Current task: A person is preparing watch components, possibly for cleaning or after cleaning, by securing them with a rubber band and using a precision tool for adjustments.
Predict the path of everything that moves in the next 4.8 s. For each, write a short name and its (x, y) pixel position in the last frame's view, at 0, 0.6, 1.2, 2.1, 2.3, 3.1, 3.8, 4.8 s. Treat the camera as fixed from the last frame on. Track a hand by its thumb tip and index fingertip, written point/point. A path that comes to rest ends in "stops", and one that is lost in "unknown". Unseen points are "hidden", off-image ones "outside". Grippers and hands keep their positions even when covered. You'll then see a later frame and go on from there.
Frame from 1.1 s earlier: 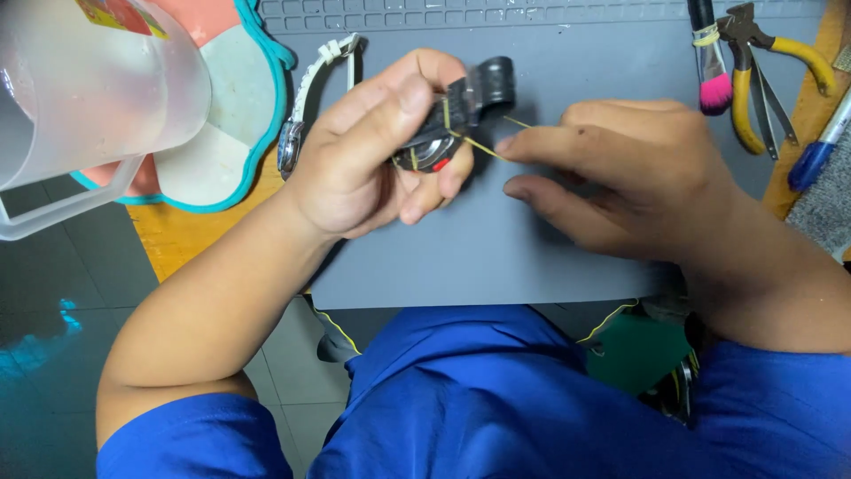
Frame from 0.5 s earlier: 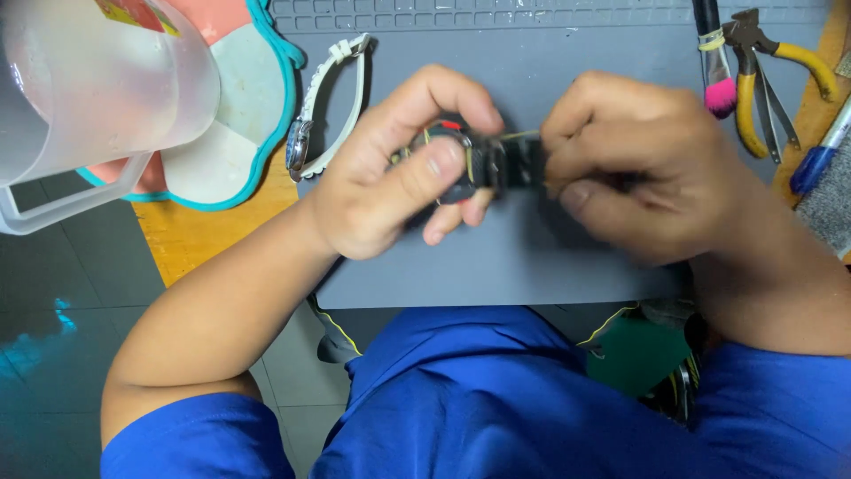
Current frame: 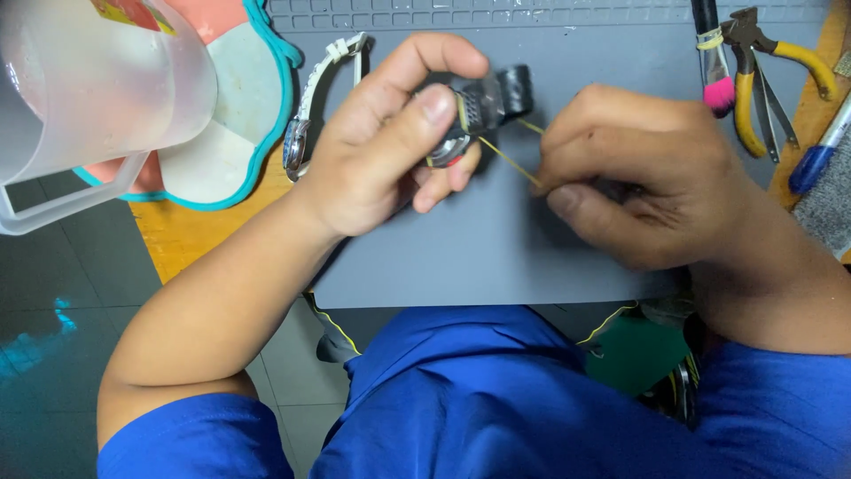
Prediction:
black watch with red buttons: (465, 120) (452, 181) (444, 167) (449, 133) (468, 188) (474, 183) (453, 158) (458, 116)
yellow rubber band: (505, 158) (519, 164) (550, 155) (516, 137) (527, 165) (533, 174) (519, 154) (509, 60)
thin black precision tool: hidden (660, 144) (696, 138) (650, 151) (653, 133) hidden hidden (612, 178)
left hand: (441, 100)/(482, 75) (450, 192)/(473, 164) (424, 140)/(465, 133) (469, 113)/(476, 118) (486, 181)/(491, 175) (493, 196)/(506, 175) (486, 181)/(488, 168) (459, 118)/(480, 96)
right hand: (565, 171)/(551, 182) (593, 148)/(592, 150) (618, 124)/(627, 146) (570, 181)/(547, 170) (572, 116)/(574, 130) (602, 149)/(617, 144) (570, 187)/(496, 186) (550, 189)/(547, 15)

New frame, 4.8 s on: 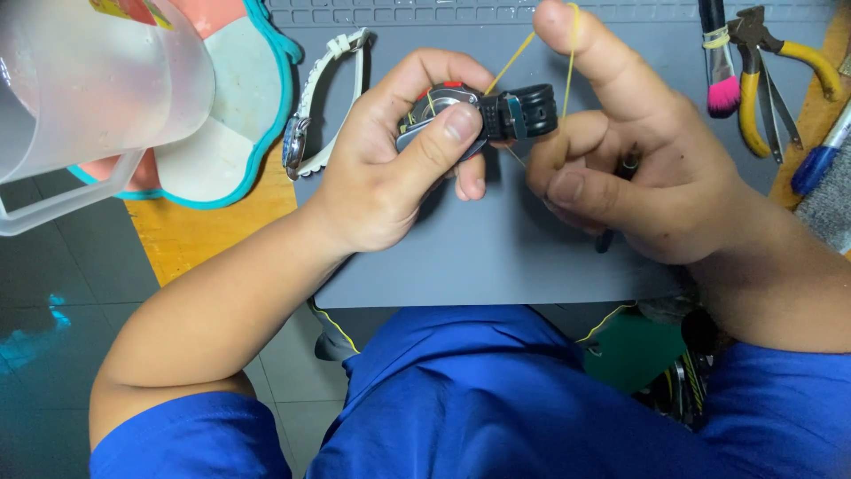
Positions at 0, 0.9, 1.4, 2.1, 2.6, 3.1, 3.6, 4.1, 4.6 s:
black watch with red buttons: (465, 113) (482, 187) (479, 161) (481, 165) (485, 169) (502, 164) (485, 160) (462, 123) (482, 149)
yellow rubber band: (519, 56) (555, 174) (548, 159) (525, 152) (590, 127) (522, 146) (515, 152) (509, 132) (534, 139)
thin black precision tool: (622, 178) (661, 179) (657, 171) (652, 160) (609, 208) (610, 196) (611, 185) (612, 176) (655, 140)
left hand: (467, 115)/(488, 93) (498, 207)/(513, 173) (490, 160)/(499, 149) (501, 157)/(504, 144) (494, 159)/(499, 146) (499, 159)/(502, 143) (503, 157)/(496, 132) (489, 131)/(479, 92) (508, 165)/(500, 126)
right hand: (559, 189)/(557, 10) (617, 211)/(597, 146) (590, 189)/(615, 201) (552, 148)/(556, 154) (650, 79)/(637, 93) (536, 147)/(536, 141) (531, 158)/(536, 169) (540, 163)/(542, 173) (563, 118)/(566, 125)

